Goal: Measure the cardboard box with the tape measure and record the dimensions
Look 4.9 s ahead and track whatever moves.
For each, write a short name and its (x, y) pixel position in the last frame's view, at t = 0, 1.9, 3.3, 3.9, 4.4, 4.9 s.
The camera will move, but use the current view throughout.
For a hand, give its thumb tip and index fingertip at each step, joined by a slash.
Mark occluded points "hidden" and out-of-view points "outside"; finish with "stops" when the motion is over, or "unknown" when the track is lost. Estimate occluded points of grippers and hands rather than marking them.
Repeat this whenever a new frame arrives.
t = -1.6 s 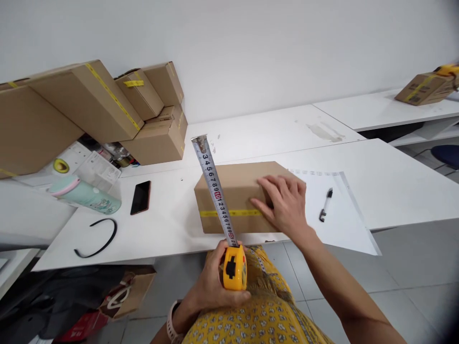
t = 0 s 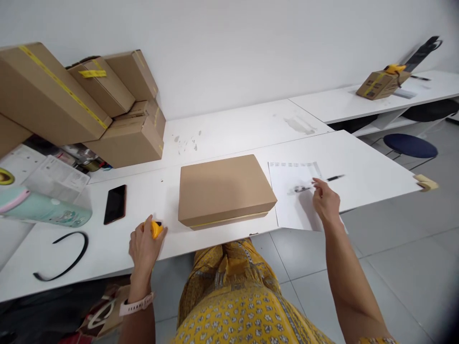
black and clear pen: (318, 183) (300, 158) (280, 143) (278, 145) stops
white sheet of paper with notes: (301, 195) (256, 200) (260, 209) (258, 206) stops
left hand: (163, 226)/(151, 217) (240, 223)/(237, 200) (281, 215)/(264, 178) (277, 213)/(263, 180) stops
right hand: (318, 190)/(312, 180) (298, 142)/(273, 146) (255, 159)/(263, 161) stops

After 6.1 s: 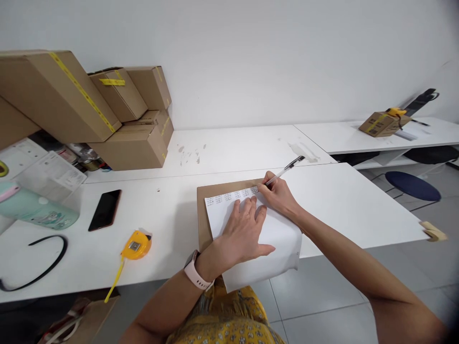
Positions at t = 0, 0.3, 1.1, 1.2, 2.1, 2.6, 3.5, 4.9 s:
black and clear pen: (283, 171) (282, 171) (284, 171) (283, 171) (285, 171) (284, 171) (316, 179) (299, 213)
left hand: (274, 249)/(263, 208) (275, 250)/(263, 208) (275, 248)/(263, 208) (275, 248)/(263, 208) (274, 249)/(263, 208) (274, 248)/(263, 208) (274, 249)/(264, 208) (149, 242)/(143, 230)
right hand: (260, 187)/(265, 188) (259, 187)/(265, 189) (261, 186)/(267, 189) (261, 187)/(267, 189) (262, 186)/(267, 188) (262, 186)/(267, 188) (282, 171)/(285, 176) (305, 245)/(300, 257)

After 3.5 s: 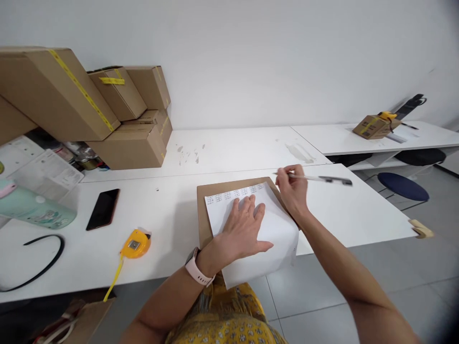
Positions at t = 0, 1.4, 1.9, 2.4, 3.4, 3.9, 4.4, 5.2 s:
yellow tape measure: (136, 245) (139, 244) (138, 252) (206, 292) (158, 224) (170, 221) (169, 221) outside
black and clear pen: (313, 178) (296, 212) stops
white sheet of paper with notes: (252, 233) (255, 242) (358, 233) (302, 221) stops
left hand: (273, 246)/(263, 207) (149, 241)/(143, 229) (132, 236)/(143, 228) (197, 266)/(217, 237) (165, 206)/(174, 199) (178, 206)/(187, 199) (177, 206)/(188, 201) outside/(256, 283)
right hand: (281, 171)/(283, 176) (302, 242)/(297, 254) (383, 248)/(391, 253) (306, 237)/(299, 238) (279, 191)/(283, 200) (272, 194)/(272, 204) (271, 194)/(267, 202) (268, 170)/(269, 178)

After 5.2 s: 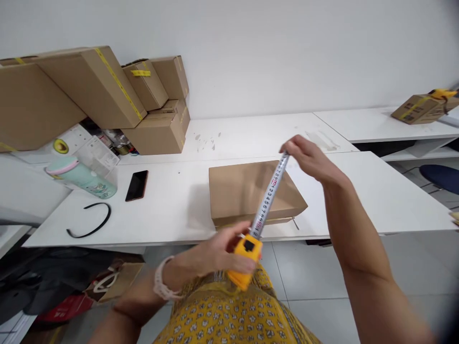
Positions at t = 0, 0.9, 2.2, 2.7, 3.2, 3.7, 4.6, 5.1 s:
flat brown cardboard box with yellow tape: (252, 193) (252, 193) (232, 186) (231, 177) (228, 168) (229, 166) (228, 167) (225, 178)
yellow tape measure: (245, 260) (299, 260) (184, 209) (180, 183) (236, 220) (236, 225) (229, 226) (223, 251)
left hand: (260, 271)/(267, 237) (313, 252)/(294, 236) (191, 210)/(185, 192) (179, 177)/(185, 171) (244, 222)/(245, 203) (245, 226)/(246, 210) (237, 235)/(238, 216) (226, 266)/(230, 241)
right hand: (283, 145)/(284, 154) (277, 170)/(266, 171) (258, 213)/(261, 187) (270, 149)/(262, 160) (250, 134)/(253, 147) (234, 131)/(247, 145) (235, 130)/(246, 145) (265, 181)/(253, 179)

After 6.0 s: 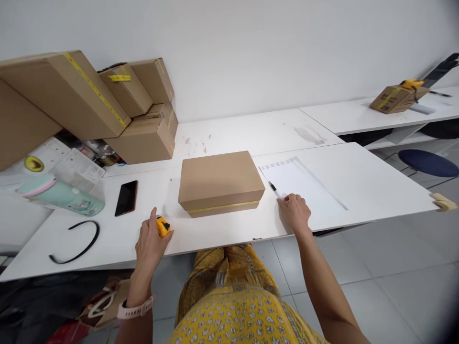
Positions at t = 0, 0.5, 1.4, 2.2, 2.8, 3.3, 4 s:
black and clear pen: (279, 196) (333, 184) hidden (320, 180) (254, 165) (263, 157) (279, 159)
white sheet of paper with notes: (303, 191) (301, 189) (371, 149) hidden hidden hidden (216, 164)
left hand: (170, 228)/(154, 209) (172, 218)/(162, 208) (203, 197)/(205, 182) (257, 227)/(261, 190) (258, 229)/(260, 189) (254, 217)/(259, 190) (258, 214)/(262, 183)
right hand: (281, 199)/(285, 202) (323, 185)/(329, 189) (400, 170)/(399, 169) (322, 194)/(322, 176) (254, 178)/(247, 160) (256, 147)/(252, 154) (250, 161)/(257, 160)

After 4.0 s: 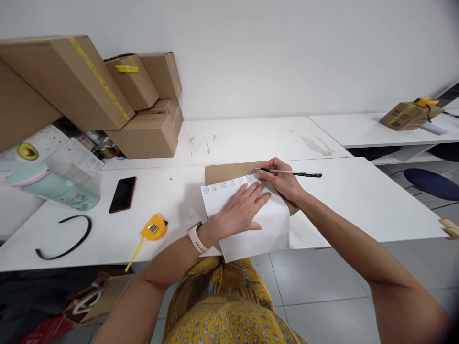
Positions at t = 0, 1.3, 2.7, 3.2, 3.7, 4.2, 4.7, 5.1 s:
black and clear pen: (290, 172) (285, 160) (288, 159) stops
left hand: (260, 227)/(268, 195) (270, 225)/(268, 194) stops

